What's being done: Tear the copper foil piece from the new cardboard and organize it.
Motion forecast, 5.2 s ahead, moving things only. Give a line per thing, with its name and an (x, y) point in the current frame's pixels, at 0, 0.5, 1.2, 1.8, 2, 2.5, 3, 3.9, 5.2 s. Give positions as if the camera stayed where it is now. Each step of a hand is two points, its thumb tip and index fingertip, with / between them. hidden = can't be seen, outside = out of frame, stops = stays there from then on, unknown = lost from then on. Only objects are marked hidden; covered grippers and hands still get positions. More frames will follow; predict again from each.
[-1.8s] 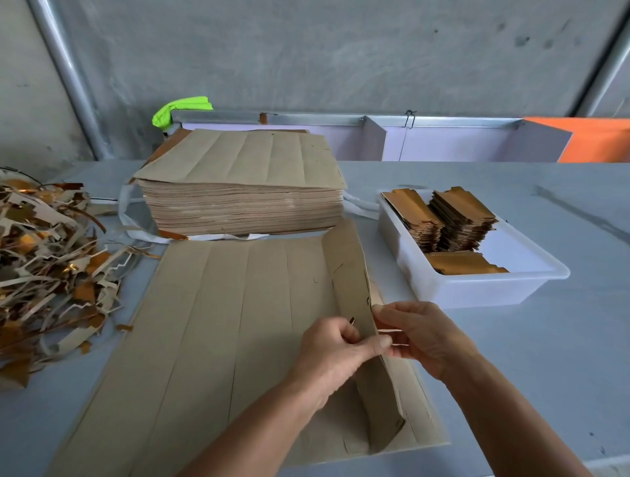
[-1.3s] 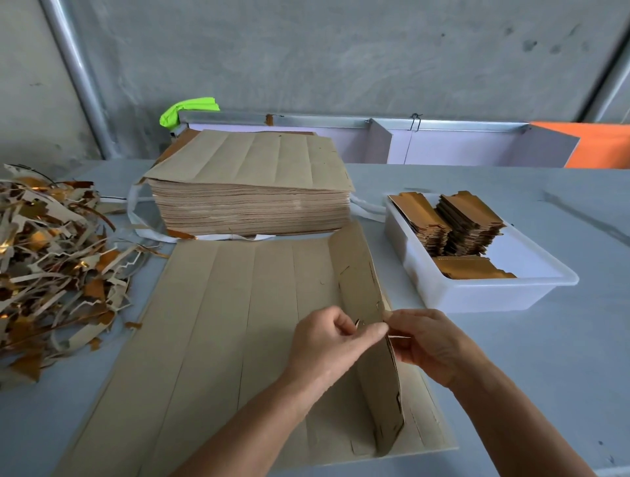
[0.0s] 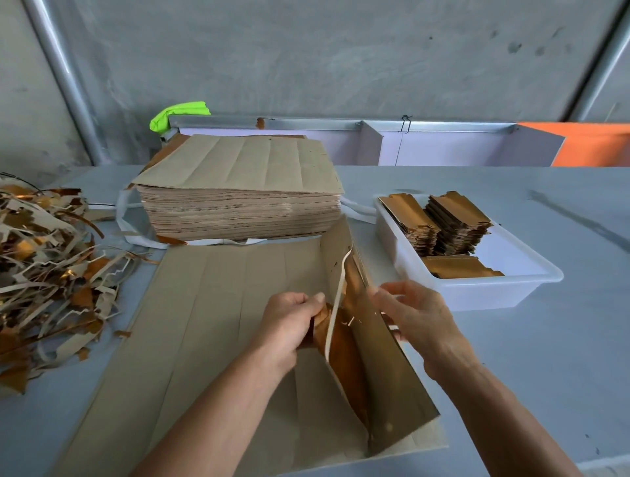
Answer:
die-cut cardboard sheet with copper foil backing: (271, 349) (262, 347) (254, 348) (240, 343) (238, 342) (241, 340) (247, 334) (246, 337) (249, 315)
bunch of copper foil cardboard cutouts: hidden hidden (343, 388) (359, 364) (399, 329) (375, 279) (341, 292) (381, 288) (327, 237)
left hand: (325, 294)/(329, 313) (306, 278)/(306, 295) (317, 306)/(326, 312) (305, 295)/(304, 301) (287, 299)/(293, 298) (312, 291)/(319, 298) (300, 290)/(311, 296) (260, 280)/(266, 279) (299, 246)/(312, 264)
right hand: (367, 285)/(372, 287) (356, 297)/(355, 294) (318, 330)/(333, 319) (372, 337)/(362, 329) (424, 314)/(414, 296) (374, 278)/(362, 276) (343, 283)/(347, 301) (382, 288)/(381, 291) (314, 238)/(308, 231)

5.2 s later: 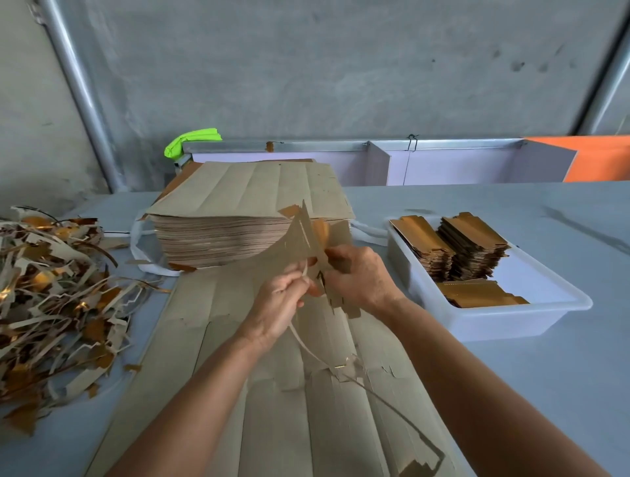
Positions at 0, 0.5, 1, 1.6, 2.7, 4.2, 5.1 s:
die-cut cardboard sheet with copper foil backing: (261, 349) (266, 346) (269, 344) (268, 338) (259, 344) (239, 371) (238, 398)
bunch of copper foil cardboard cutouts: (340, 266) (350, 265) (333, 270) (361, 249) (356, 264) (400, 298) (337, 353)
left hand: (311, 277)/(325, 296) (288, 282)/(300, 294) (322, 218)/(276, 217) (267, 236)/(272, 238) (247, 235)/(244, 252) (266, 259)/(259, 256) (290, 335)/(287, 343)
right hand: (326, 267)/(319, 260) (354, 249)/(351, 248) (327, 261)/(330, 259) (369, 239)/(351, 211) (362, 242)/(360, 245) (385, 280)/(376, 280) (328, 326)/(343, 325)

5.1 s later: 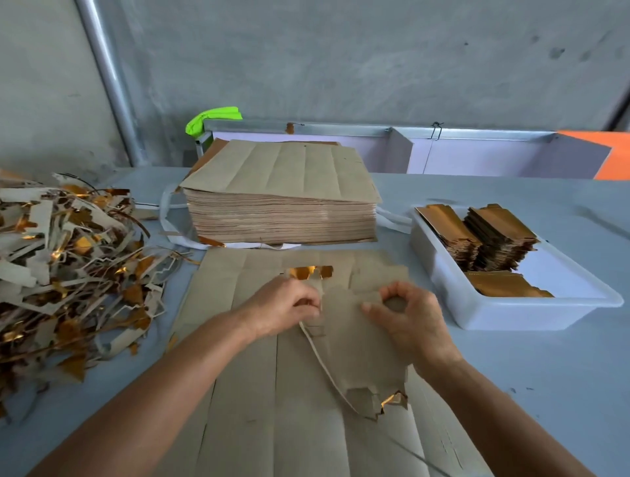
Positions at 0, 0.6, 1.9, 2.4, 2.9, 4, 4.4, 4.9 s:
die-cut cardboard sheet with copper foil backing: (271, 364) (280, 364) (259, 361) (264, 367) (249, 374) (235, 369) (235, 360) (238, 365)
bunch of copper foil cardboard cutouts: (366, 329) (371, 293) (406, 310) (428, 325) (350, 389) (397, 301) (422, 304) (367, 298)
left hand: (319, 311)/(316, 318) (372, 377)/(353, 354) (371, 437)/(363, 372) (327, 328)/(324, 338) (304, 285)/(305, 293) (291, 377)/(279, 353) (286, 373)/(279, 347) (309, 291)/(291, 319)
right hand: (358, 304)/(374, 304) (372, 278)/(377, 273) (414, 300)/(409, 315) (439, 302)/(442, 270) (282, 335)/(297, 354) (427, 287)/(419, 294) (469, 289)/(463, 291) (388, 266)/(386, 273)

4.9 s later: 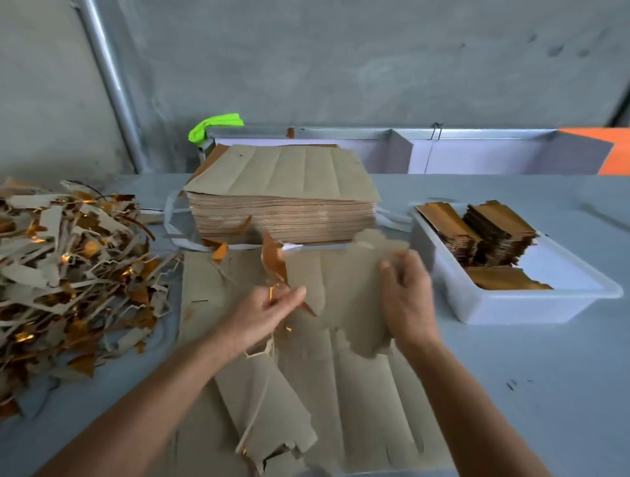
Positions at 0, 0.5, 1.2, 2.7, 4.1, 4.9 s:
die-cut cardboard sheet with copper foil backing: (241, 359) (238, 353) (268, 342) (257, 317) (282, 320) (293, 323)
bunch of copper foil cardboard cutouts: (366, 292) (345, 312) (332, 303) (348, 276) (332, 270) (353, 253)
left hand: (309, 285)/(293, 315) (300, 306)/(305, 306) (286, 289)/(297, 234) (304, 307)/(317, 292) (307, 239)/(306, 236) (280, 212)/(279, 217)
right hand: (386, 261)/(384, 267) (353, 298)/(342, 274) (328, 300)/(334, 306) (346, 238)/(337, 240) (329, 244)/(329, 252) (363, 232)/(350, 230)

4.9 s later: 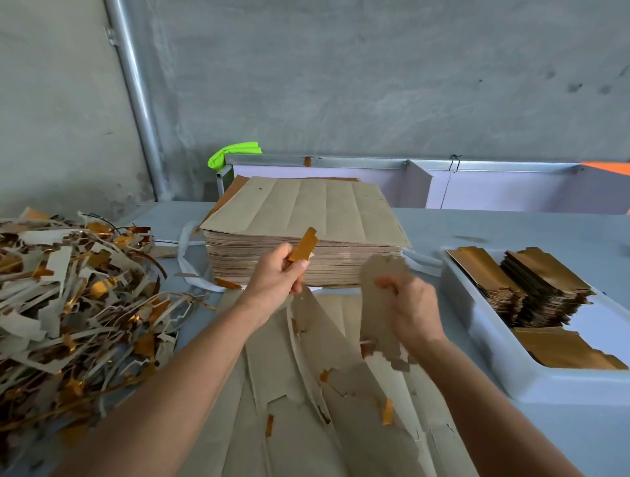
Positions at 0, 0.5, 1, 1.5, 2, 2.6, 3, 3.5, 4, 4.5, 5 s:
die-cut cardboard sheet with copper foil backing: (315, 393) (332, 401) (321, 414) (316, 407) (322, 393) (325, 402) (335, 395) (329, 394) (333, 389) (345, 403) (347, 411)
bunch of copper foil cardboard cutouts: (384, 310) (374, 281) (403, 308) (398, 343) (387, 347) (394, 358) (400, 352) (385, 336) (401, 296) (460, 281) (430, 285)
left hand: (303, 260)/(303, 266) (366, 339)/(332, 308) (313, 302)/(325, 309) (313, 253)/(325, 261) (304, 227)/(315, 234) (319, 236)/(330, 245) (343, 273)/(316, 250) (326, 291)/(327, 290) (316, 297)/(298, 247) (338, 344)/(328, 351) (359, 365)/(352, 335)
right hand: (396, 287)/(380, 282) (392, 270)/(382, 258) (405, 287)/(395, 283) (370, 305)/(381, 316) (343, 313)/(340, 313) (345, 312)/(344, 329) (364, 321)/(358, 327) (363, 316)/(362, 325) (400, 293)/(398, 297) (468, 269)/(468, 277) (439, 265)/(443, 275)

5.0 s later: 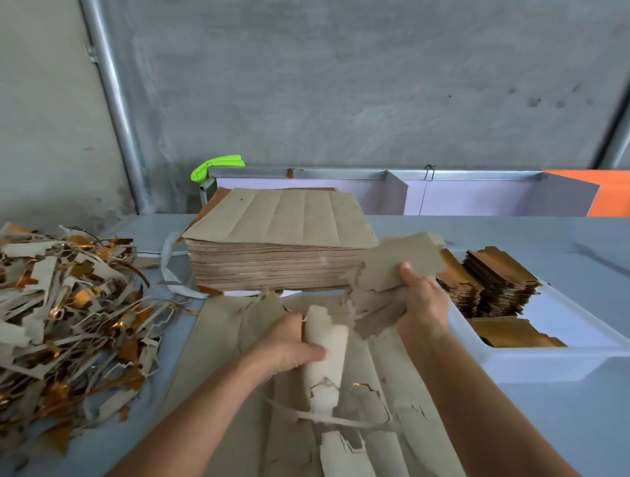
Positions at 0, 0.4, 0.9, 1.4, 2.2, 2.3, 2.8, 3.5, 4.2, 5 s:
die-cut cardboard sheet with copper foil backing: (320, 398) (308, 390) (317, 402) (315, 395) (304, 423) (305, 427) (307, 425) (298, 439) (293, 464) (288, 461)
bunch of copper foil cardboard cutouts: (392, 280) (430, 271) (382, 286) (415, 276) (368, 348) (367, 344) (407, 330) (427, 339) (408, 367) (422, 377)
left hand: (330, 355)/(325, 330) (303, 338)/(300, 327) (324, 351)/(338, 326) (314, 346)/(320, 338) (289, 303)/(305, 314) (281, 303)/(298, 319) (246, 293)/(258, 308) (326, 391)/(326, 397) outside/(349, 427) (342, 476)/(337, 462)
right hand: (399, 263)/(402, 271) (433, 261)/(435, 261) (390, 274)/(400, 262) (425, 274)/(439, 267) (354, 329)/(371, 337) (364, 317)/(377, 326) (410, 301)/(420, 313) (444, 312)/(434, 303) (399, 343)/(402, 328) (417, 353)/(419, 338)

